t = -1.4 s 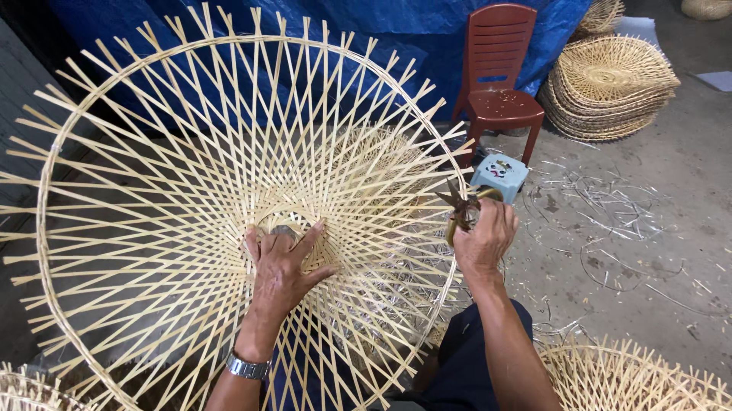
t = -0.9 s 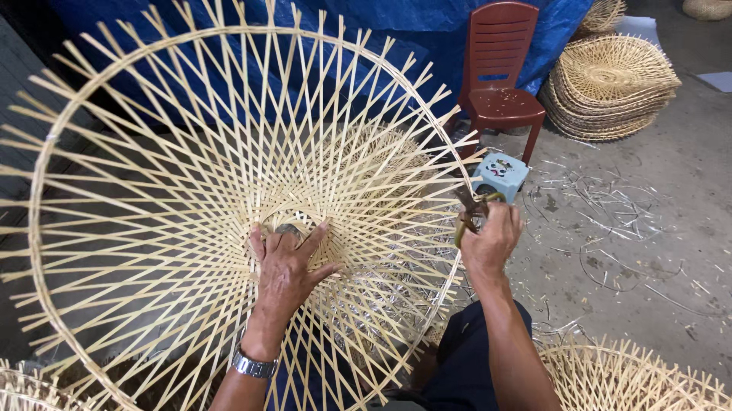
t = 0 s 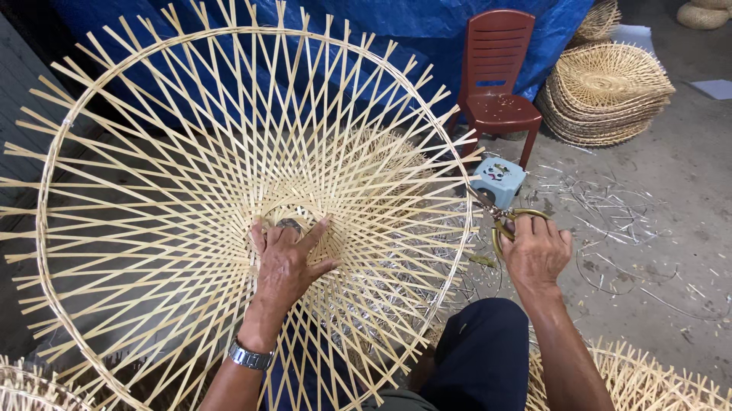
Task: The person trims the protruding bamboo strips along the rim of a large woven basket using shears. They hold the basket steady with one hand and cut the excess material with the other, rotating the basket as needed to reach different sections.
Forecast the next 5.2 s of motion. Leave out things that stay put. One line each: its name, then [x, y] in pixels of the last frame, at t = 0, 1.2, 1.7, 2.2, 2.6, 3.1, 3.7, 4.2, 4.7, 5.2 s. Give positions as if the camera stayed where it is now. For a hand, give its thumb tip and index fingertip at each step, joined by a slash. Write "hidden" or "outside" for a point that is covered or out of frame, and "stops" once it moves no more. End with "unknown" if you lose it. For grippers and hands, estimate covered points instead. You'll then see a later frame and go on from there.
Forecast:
brass-handled metal shears: [503, 220] [519, 243] [505, 239] [514, 218] [513, 210] [515, 203] [510, 202] [510, 239] [485, 238] [485, 236]
left hand: [339, 263]/[330, 221] [330, 255]/[319, 214] [327, 255]/[317, 215] [331, 256]/[318, 214] [330, 256]/[318, 212] [331, 258]/[320, 215] [332, 258]/[321, 216] [324, 255]/[311, 214] stops
right hand: [504, 230]/[517, 226] [496, 249]/[511, 249] [498, 242]/[522, 237] [523, 221]/[535, 216] [523, 213]/[536, 212] [525, 206]/[537, 204] [520, 200]/[534, 208] [491, 242]/[495, 244] [471, 245]/[474, 247] [470, 237]/[474, 241]

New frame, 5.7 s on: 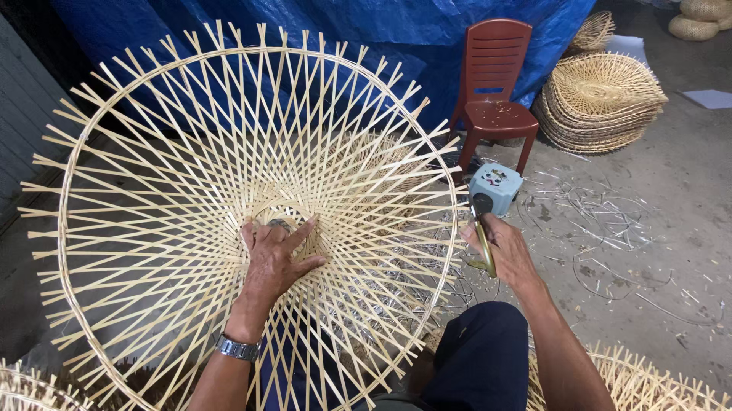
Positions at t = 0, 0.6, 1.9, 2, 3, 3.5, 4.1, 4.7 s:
brass-handled metal shears: [480, 232] [479, 230] [465, 263] [461, 262] [463, 262] [462, 262] [466, 267] [465, 258]
right hand: [462, 231]/[478, 237] [467, 235]/[479, 251] [451, 264]/[458, 270] [447, 261]/[455, 269] [445, 263]/[463, 277] [445, 263]/[464, 278] [451, 270]/[466, 277] [449, 259]/[466, 274]

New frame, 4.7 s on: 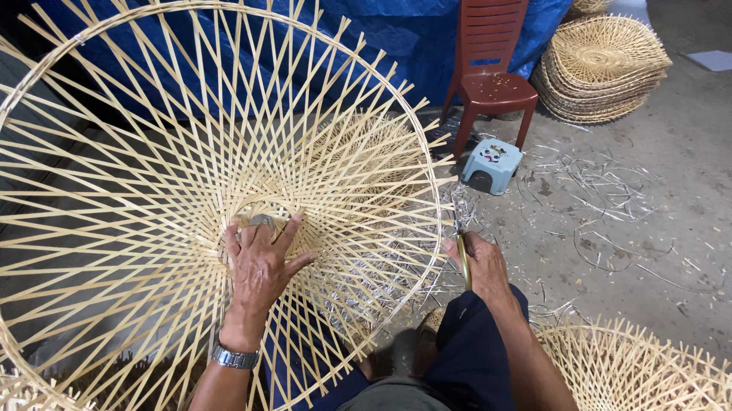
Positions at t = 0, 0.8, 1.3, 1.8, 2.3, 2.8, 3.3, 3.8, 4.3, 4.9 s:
brass-handled metal shears: [461, 241] [463, 232] [462, 231] [461, 236] [464, 234] [462, 231] [462, 231] [469, 217] [468, 218] [479, 237]
left hand: [315, 259]/[302, 214] [313, 262]/[301, 220] [310, 263]/[302, 221] [310, 264]/[301, 224] [310, 269]/[300, 229] [310, 270]/[301, 230] [309, 269]/[301, 229] [310, 271]/[303, 232] [308, 272]/[300, 231] [328, 256]/[284, 209]
right hand: [445, 242]/[463, 256] [446, 233]/[465, 246] [446, 231]/[464, 247] [446, 238]/[463, 257] [449, 236]/[461, 241] [449, 230]/[458, 247] [448, 234]/[456, 252] [454, 218]/[465, 228] [452, 222]/[474, 241] [457, 240]/[455, 240]

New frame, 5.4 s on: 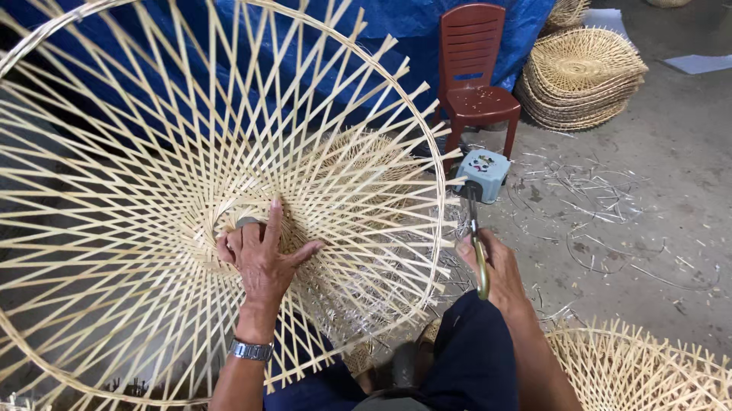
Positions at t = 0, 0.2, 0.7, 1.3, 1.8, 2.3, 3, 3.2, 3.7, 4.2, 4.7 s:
large round woven bamboo basket: [233, 208] [236, 208] [235, 209] [231, 214] [231, 218] [230, 219] [230, 220] stops
brass-handled metal shears: [476, 243] [468, 238] [465, 236] [467, 238] [461, 234] [459, 231] [458, 233] [457, 232] [463, 233] [459, 228] [456, 233]
left hand: [323, 248]/[279, 202] [325, 251]/[285, 203] [324, 251]/[282, 206] [315, 261]/[281, 214] [315, 264]/[284, 218] [314, 265]/[280, 219] [314, 267]/[281, 220] [313, 266]/[279, 220] [311, 267]/[279, 221] [312, 276]/[282, 227] [310, 279]/[282, 228]
right hand: [461, 246]/[467, 247] [452, 239]/[461, 243] [448, 234]/[457, 253] [454, 241]/[461, 242] [444, 233]/[453, 246] [443, 234]/[458, 251] [441, 236]/[459, 251] [441, 235]/[458, 250] [449, 238]/[457, 252] [446, 230]/[459, 243] [441, 237]/[456, 257]

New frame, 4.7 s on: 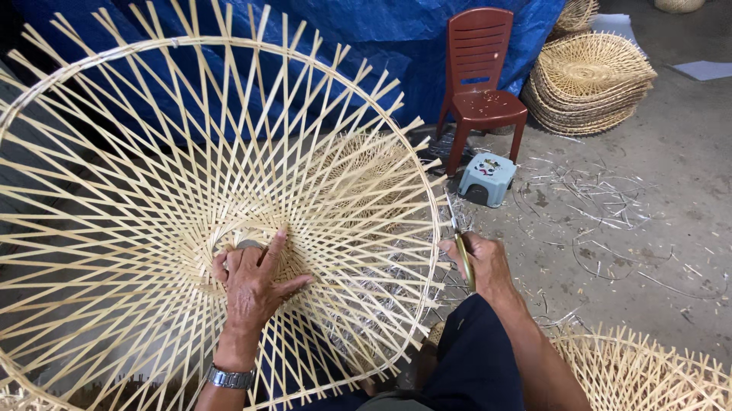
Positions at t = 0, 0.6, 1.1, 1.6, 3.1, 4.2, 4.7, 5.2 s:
left hand: [312, 283]/[285, 232] [309, 290]/[284, 238] [309, 291]/[285, 239] [320, 271]/[267, 226] [320, 270]/[285, 221] [317, 279]/[284, 226] [316, 281]/[283, 227] [309, 284]/[282, 229]

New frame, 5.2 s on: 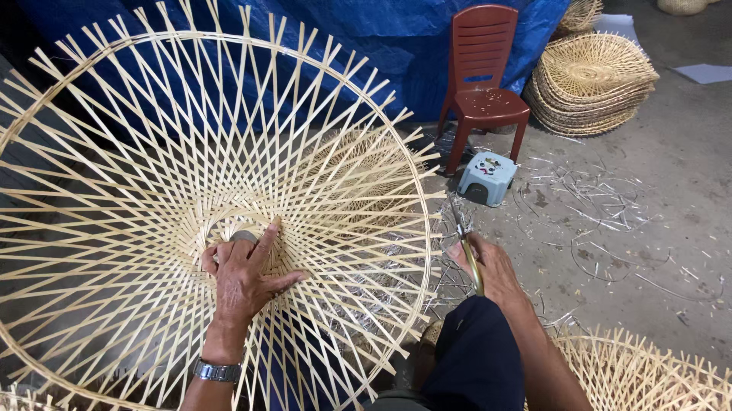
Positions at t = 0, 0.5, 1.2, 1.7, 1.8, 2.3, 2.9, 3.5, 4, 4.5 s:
large round woven bamboo basket: [229, 221] [234, 224] [233, 227] [232, 227] [233, 227] [235, 228] [241, 233] [243, 234] [245, 231] [237, 231]
brass-handled metal shears: [465, 244] [455, 239] [455, 243] [464, 244] [458, 243] [455, 241] [458, 243] [457, 240] [459, 240] [439, 280]
left hand: [308, 279]/[281, 224] [311, 285]/[288, 230] [308, 287]/[287, 232] [304, 292]/[289, 235] [305, 291]/[288, 234] [305, 293]/[291, 236] [307, 295]/[290, 241] [310, 297]/[294, 242] [309, 295]/[294, 240] [305, 267]/[273, 221]
right hand: [450, 249]/[462, 252] [441, 240]/[453, 249] [439, 250]/[461, 268] [449, 247]/[460, 249] [444, 246]/[455, 250] [441, 243]/[457, 260] [442, 245]/[459, 253] [443, 240]/[456, 256] [443, 244]/[458, 262] [418, 281]/[420, 280]

